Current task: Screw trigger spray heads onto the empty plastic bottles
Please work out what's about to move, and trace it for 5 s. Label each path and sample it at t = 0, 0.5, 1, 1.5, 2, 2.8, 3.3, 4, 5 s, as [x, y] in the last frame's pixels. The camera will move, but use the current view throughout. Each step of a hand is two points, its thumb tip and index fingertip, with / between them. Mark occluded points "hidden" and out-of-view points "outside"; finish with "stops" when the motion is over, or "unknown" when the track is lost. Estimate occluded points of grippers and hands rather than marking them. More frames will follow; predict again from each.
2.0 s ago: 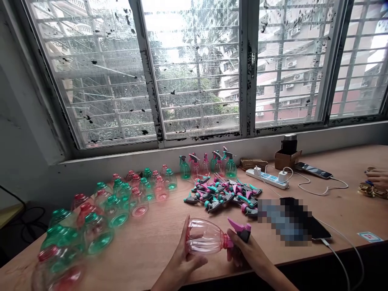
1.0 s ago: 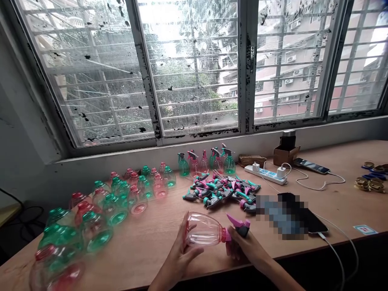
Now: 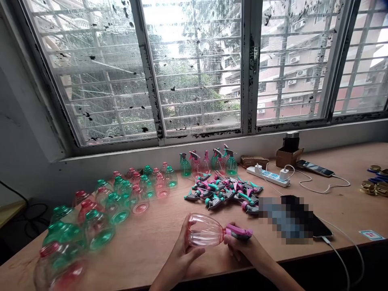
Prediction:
pink transparent bottle: [205, 231] [205, 230] [205, 229] [203, 230] [203, 230] [204, 229] [207, 235] [211, 233] [206, 168]
pink and grey trigger spray head: [239, 233] [239, 232] [239, 231] [239, 232] [237, 237] [235, 221] [235, 217] [240, 216] [206, 155]
left hand: [200, 247]/[189, 215] [199, 246]/[192, 217] [200, 242]/[194, 216] [197, 238]/[194, 217] [198, 241]/[189, 214] [195, 238]/[188, 213] [206, 255]/[198, 224] [210, 258]/[194, 218] [217, 183]/[217, 179]
right hand: [223, 235]/[226, 236] [225, 234]/[226, 240] [225, 232]/[226, 239] [226, 235]/[227, 242] [224, 241]/[223, 236] [229, 225]/[227, 230] [230, 221]/[231, 234] [234, 222]/[233, 227] [207, 159]/[208, 157]

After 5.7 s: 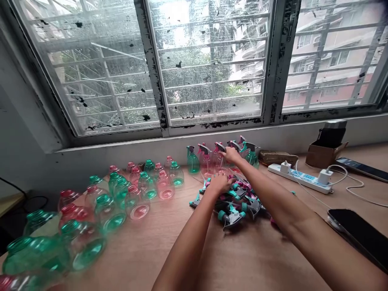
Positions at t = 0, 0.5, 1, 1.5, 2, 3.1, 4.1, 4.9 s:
pink transparent bottle: [165, 188] [165, 188] [173, 199] [212, 274] [213, 266] [230, 271] [232, 273] [222, 266]
pink and grey trigger spray head: [291, 229] [291, 229] [289, 226] [286, 223] [269, 239] outside [299, 286] [278, 271]
left hand: [231, 184]/[229, 178] [198, 173]/[196, 166] [181, 187]/[177, 180] [224, 267]/[198, 236] [225, 267]/[193, 234] [217, 277]/[217, 246] [229, 282]/[214, 243] outside/[202, 234]
right hand: [221, 155]/[223, 152] [224, 156]/[229, 151] outside/[234, 253] [268, 240]/[271, 220] [270, 248]/[261, 225] outside [275, 278]/[262, 264] [267, 276]/[252, 255]

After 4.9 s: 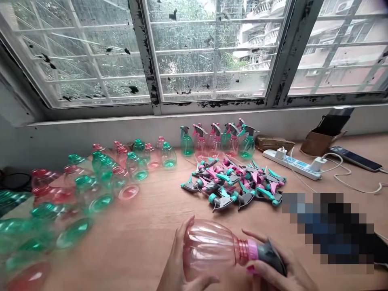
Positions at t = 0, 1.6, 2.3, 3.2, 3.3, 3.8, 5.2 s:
pink transparent bottle: [210, 251] [225, 244] [225, 247] [217, 243] stops
pink and grey trigger spray head: [267, 257] [279, 257] [280, 258] [271, 255] stops
right hand: [254, 260]/[240, 237] [262, 260]/[255, 241] [265, 266]/[255, 238] [256, 263]/[248, 236] stops

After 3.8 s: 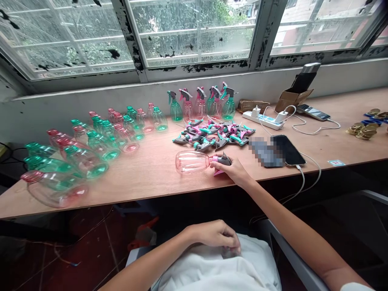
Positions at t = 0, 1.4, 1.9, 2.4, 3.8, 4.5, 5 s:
left hand: [236, 245]/[240, 255] [216, 198]/[214, 194] [206, 193]/[205, 189] [258, 265]/[255, 266] unknown

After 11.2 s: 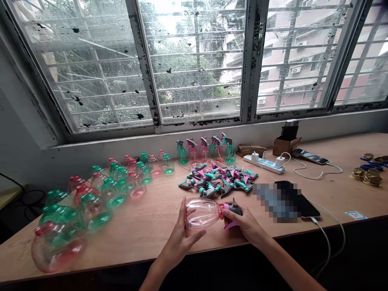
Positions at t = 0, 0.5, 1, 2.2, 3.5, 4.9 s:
left hand: [202, 228]/[184, 197] [199, 224]/[186, 198] [198, 220]/[187, 199] [198, 223]/[187, 198] [199, 223]/[186, 197] [196, 220]/[187, 199]

